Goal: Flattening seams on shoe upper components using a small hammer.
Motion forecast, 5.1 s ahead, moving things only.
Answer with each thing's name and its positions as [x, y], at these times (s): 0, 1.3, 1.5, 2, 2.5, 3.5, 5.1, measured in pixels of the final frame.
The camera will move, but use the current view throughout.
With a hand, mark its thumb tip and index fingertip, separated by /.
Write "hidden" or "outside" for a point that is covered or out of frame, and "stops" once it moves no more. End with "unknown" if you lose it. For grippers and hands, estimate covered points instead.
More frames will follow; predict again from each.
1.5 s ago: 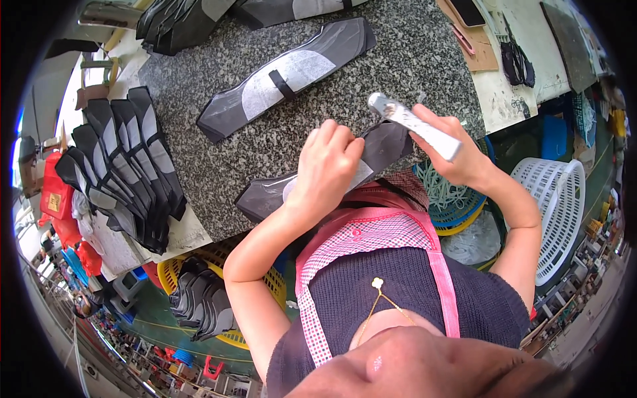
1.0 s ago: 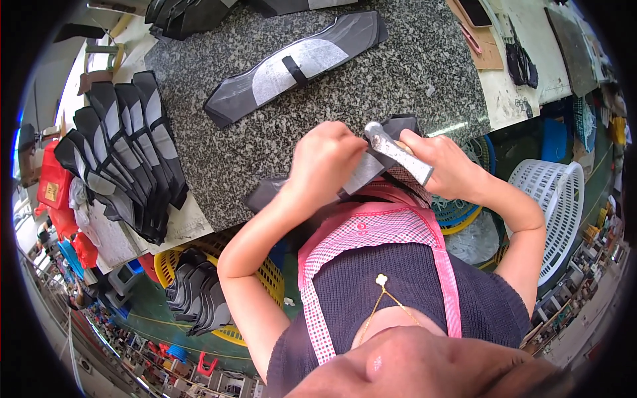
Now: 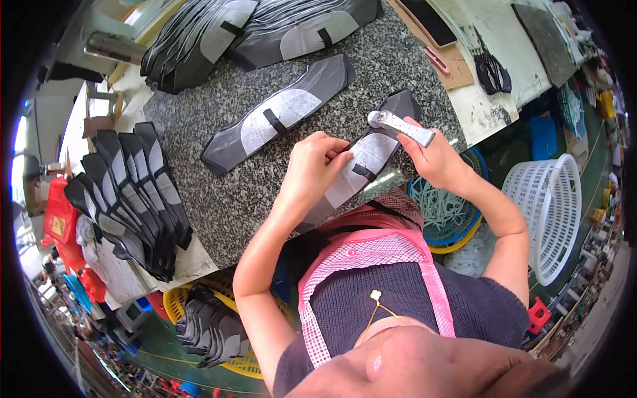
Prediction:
small hammer with wooden handle: [401, 127] [387, 123] [373, 160] [379, 154] [358, 196] [392, 157] [372, 173]
black and grey shoe upper piece: [360, 167] [358, 175] [359, 177] [355, 181] [354, 184] [370, 165] [379, 151]
left hand: [351, 156]/[348, 147] [341, 177]/[336, 170] [341, 186]/[340, 170] [339, 189]/[338, 181] [324, 201]/[326, 193] [336, 191]/[337, 182] [333, 200]/[332, 189]
right hand: [400, 138]/[394, 123] [385, 145]/[380, 137] [379, 165]/[380, 156] [376, 172]/[368, 157] [371, 195]/[365, 182] [391, 180]/[383, 163] [378, 189]/[369, 174]

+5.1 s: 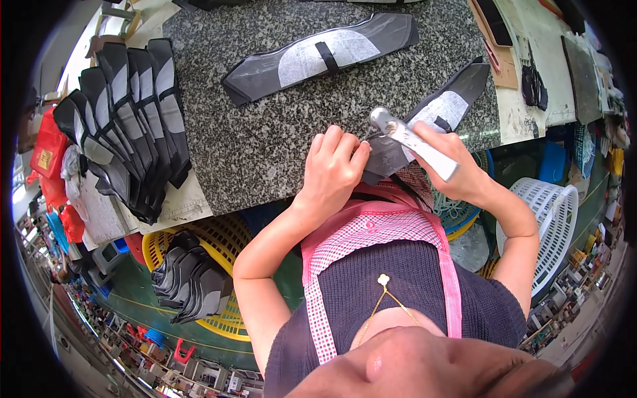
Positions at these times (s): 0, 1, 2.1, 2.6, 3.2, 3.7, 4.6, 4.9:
small hammer with wooden handle: [413, 142] [482, 95] [491, 96] [432, 143] [429, 125] [444, 119] [421, 132] [412, 143]
black and grey shoe upper piece: [435, 121] [404, 126] [147, 95] stops
black and grey shoe upper piece: [325, 56] [325, 56] [356, 122] [350, 169] [352, 173] [359, 171] [365, 177] [358, 182]
left hand: [362, 160]/[364, 148] [367, 164]/[376, 141] [393, 99]/[376, 89] [387, 139]/[386, 113] [379, 133]/[389, 118] [380, 135]/[383, 127] [371, 152]/[373, 146] [366, 157]/[367, 150]
right hand: [415, 161]/[410, 142] [493, 111]/[478, 122] [494, 104]/[472, 108] [436, 155]/[432, 138] [443, 139]/[441, 125] [438, 133]/[439, 126] [430, 147]/[427, 134] [423, 155]/[418, 142]

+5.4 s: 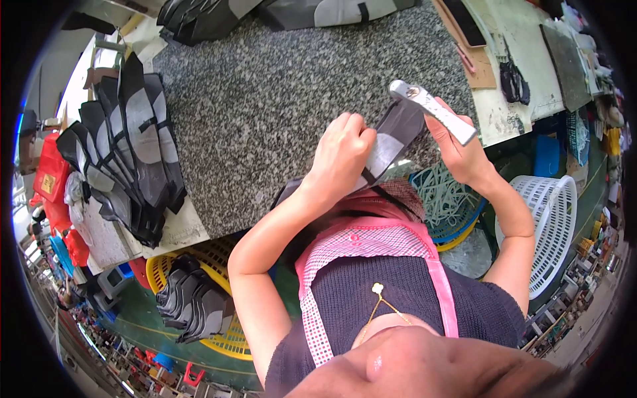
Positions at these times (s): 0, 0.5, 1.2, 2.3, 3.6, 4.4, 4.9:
small hammer with wooden handle: [433, 109] [441, 109] [420, 130] [388, 163] [393, 140] [387, 151] [370, 150]
black and grey shoe upper piece: [369, 164] [375, 154] [375, 160] [377, 162] [402, 123] [403, 124] [403, 117]
left hand: [365, 145]/[374, 135] [371, 143]/[373, 133] [360, 158]/[362, 149] [332, 192]/[333, 181] [344, 169]/[343, 159] [342, 174]/[341, 166] [369, 195]/[370, 173]
right hand: [426, 127]/[422, 120] [432, 125]/[432, 122] [412, 151]/[407, 140] [389, 176]/[373, 155] [398, 160]/[392, 147] [387, 166]/[381, 153] [385, 167]/[378, 155]

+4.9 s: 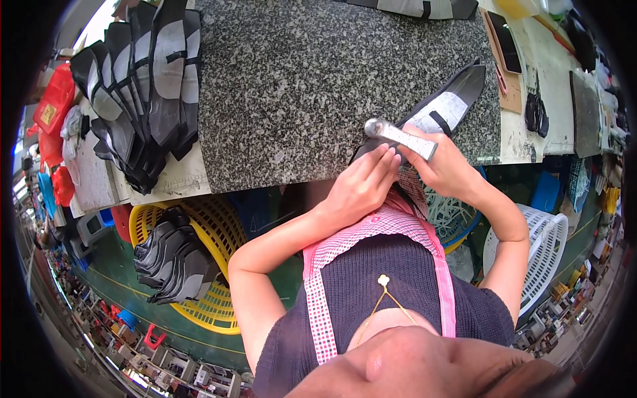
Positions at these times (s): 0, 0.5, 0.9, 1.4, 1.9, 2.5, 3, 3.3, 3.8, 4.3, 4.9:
small hammer with wooden handle: [400, 138] [488, 107] [485, 115] [478, 118] [483, 112] [484, 110] [483, 111] [483, 115] [479, 116] [480, 113] [481, 110]
black and grey shoe upper piece: [170, 60] [170, 60] [170, 60] [170, 60] [185, 39] [78, 121] hidden hidden hidden hidden hidden
black and grey shoe upper piece: [435, 116] [412, 114] [140, 78] [200, 48] [171, 64] [60, 140] hidden hidden hidden hidden hidden
fanned stack of shoe upper pieces: outside outside outside outside outside outside outside outside outside outside [360, 21]
left hand: [387, 182]/[394, 161] [349, 154]/[354, 135] [152, 121]/[142, 102] [326, 37]/outside [201, 85]/[200, 39] [82, 147]/[78, 133] [101, 115]/[73, 107] outside outside unknown
right hand: [410, 158]/[407, 145] [491, 120]/[473, 129] [494, 110]/[479, 120] [479, 117]/[466, 126] [490, 112]/[473, 120] [495, 107]/[480, 114] [493, 108]/[477, 114] [490, 113]/[473, 119] [486, 117]/[470, 124] unknown

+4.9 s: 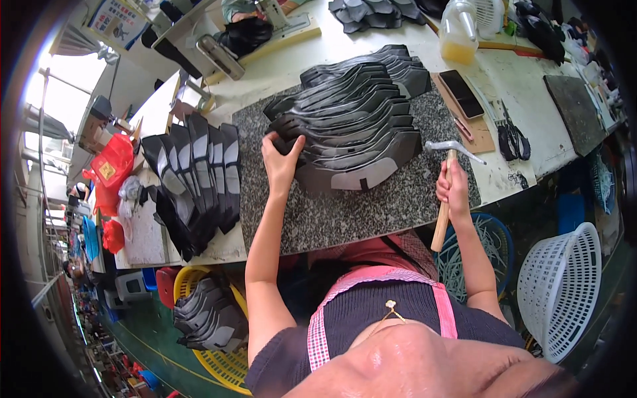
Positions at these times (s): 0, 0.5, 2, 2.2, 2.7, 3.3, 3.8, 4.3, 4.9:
small hammer with wooden handle: [451, 164] [402, 135] [358, 124] [359, 124] [435, 134] [448, 214] [434, 221] [429, 206] [434, 208]
black and grey shoe upper piece: [360, 177] [379, 168] [411, 167] [427, 172] [368, 216] [367, 234] [360, 241] [356, 244] [366, 243]
left hand: [303, 139]/[275, 132] [361, 182]/[343, 164] [413, 190]/[394, 192] [443, 222]/[423, 216] [339, 221]/[335, 221] [400, 220]/[395, 201] [401, 201]/[403, 196] [393, 213]/[400, 204] [394, 216]/[397, 207]
right hand: [456, 159]/[444, 170] [390, 151]/[398, 146] [359, 142]/[373, 126] [358, 141]/[372, 124] [426, 145]/[425, 134] [446, 222]/[446, 229] [435, 227]/[434, 224] [436, 209]/[438, 209] [433, 211]/[436, 212]

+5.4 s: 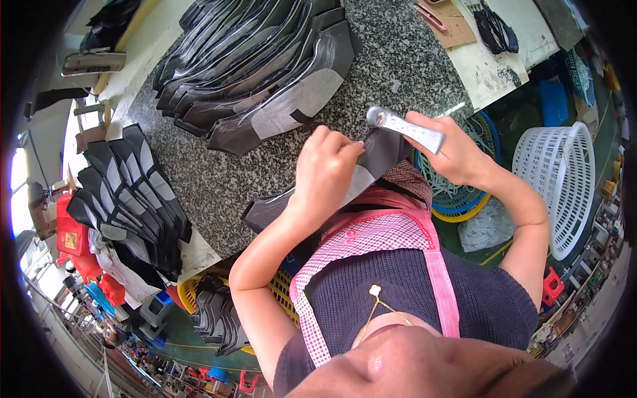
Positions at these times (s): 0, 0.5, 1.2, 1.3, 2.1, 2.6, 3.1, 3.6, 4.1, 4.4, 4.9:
small hammer with wooden handle: [405, 128] [403, 149] [433, 100] [422, 104] [408, 140] [408, 131] [396, 149] [377, 172] [405, 118] [391, 149] [403, 147]
black and grey shoe upper piece: [340, 189] [342, 190] [366, 162] [369, 159] [367, 170] [371, 167] [369, 172] [374, 169] [394, 133] stops
left hand: [355, 156]/[359, 143] [348, 165]/[358, 154] [366, 135]/[371, 127] [370, 128]/[374, 120] [362, 152]/[361, 141] [358, 166]/[362, 148] [348, 172]/[349, 163] [340, 189]/[344, 172] [361, 154]/[357, 146] [355, 160]/[354, 149] [351, 168]/[353, 157]
right hand: [408, 141]/[409, 132] [406, 163]/[404, 152] [426, 122]/[419, 112] [423, 121]/[418, 113] [414, 143]/[411, 132] [416, 147]/[407, 131] [400, 162]/[395, 152] [393, 168]/[388, 160] [408, 135]/[405, 126] [404, 147]/[405, 143] [400, 168]/[395, 147]

